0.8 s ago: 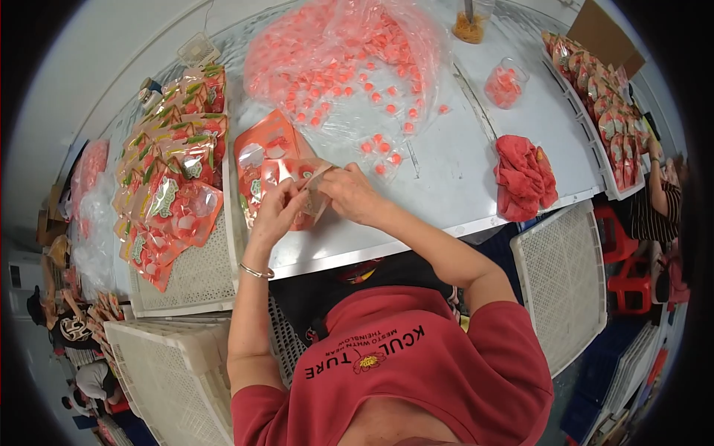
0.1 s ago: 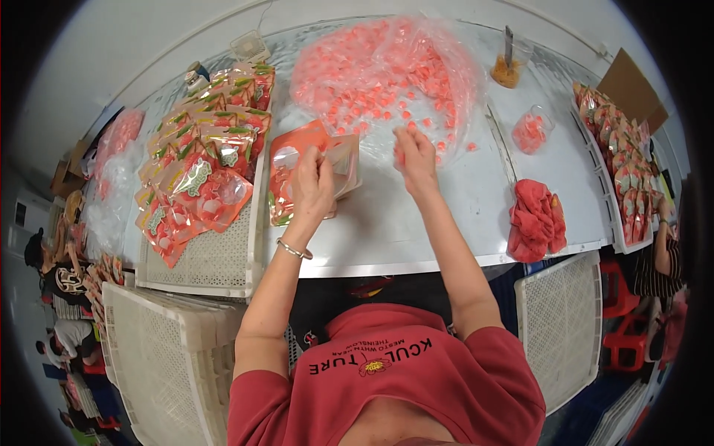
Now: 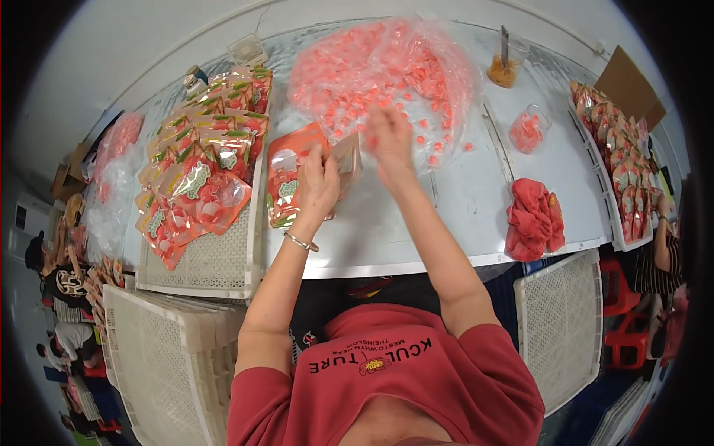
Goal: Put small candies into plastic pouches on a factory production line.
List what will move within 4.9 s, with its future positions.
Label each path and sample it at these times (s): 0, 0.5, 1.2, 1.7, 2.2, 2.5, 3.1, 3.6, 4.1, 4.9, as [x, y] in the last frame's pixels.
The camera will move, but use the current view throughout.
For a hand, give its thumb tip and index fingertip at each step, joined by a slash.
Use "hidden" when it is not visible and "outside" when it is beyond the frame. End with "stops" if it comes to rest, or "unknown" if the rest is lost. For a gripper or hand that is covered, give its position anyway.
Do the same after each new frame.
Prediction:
red printed plastic pouch: [344, 165] [330, 167] [333, 184] [323, 185] [327, 200] [319, 207] [313, 205] [311, 207] [329, 193] [371, 179]
second handful of pink candies: hidden [422, 140] [422, 140] [422, 140] [414, 156] [411, 194] [407, 197] [403, 200] [406, 192] hidden
left hand: [330, 155]/[323, 162] [331, 151]/[327, 157] [315, 158]/[313, 170] [310, 167]/[305, 177] [299, 177]/[290, 193] [281, 180]/[274, 198] [282, 177]/[274, 197] [277, 179]/[268, 198] [307, 164]/[300, 183] [351, 157]/[346, 170]
right hand: [372, 110]/[366, 119] [324, 121]/[331, 134] [348, 187]/[336, 182] [337, 193]/[331, 182] [407, 161]/[410, 150] [420, 168]/[417, 161] [385, 203]/[387, 189] [407, 180]/[403, 174] [397, 189]/[404, 187] [371, 210]/[376, 188]

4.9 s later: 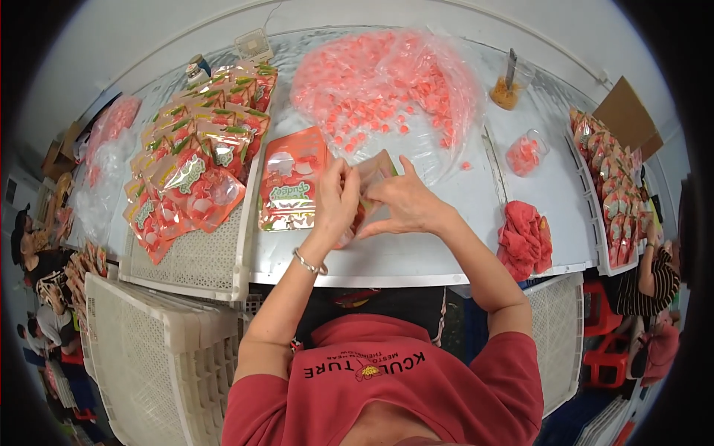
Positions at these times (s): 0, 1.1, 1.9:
red printed plastic pouch: [369, 192] [313, 222] [310, 227]
third handful of pink candies: hidden [390, 196] [422, 196]
left hand: [352, 168]/[345, 181] [282, 195]/[273, 213] [271, 197]/[265, 214]
right hand: [367, 224]/[373, 202] [397, 198]/[399, 189] [363, 177]/[362, 170]

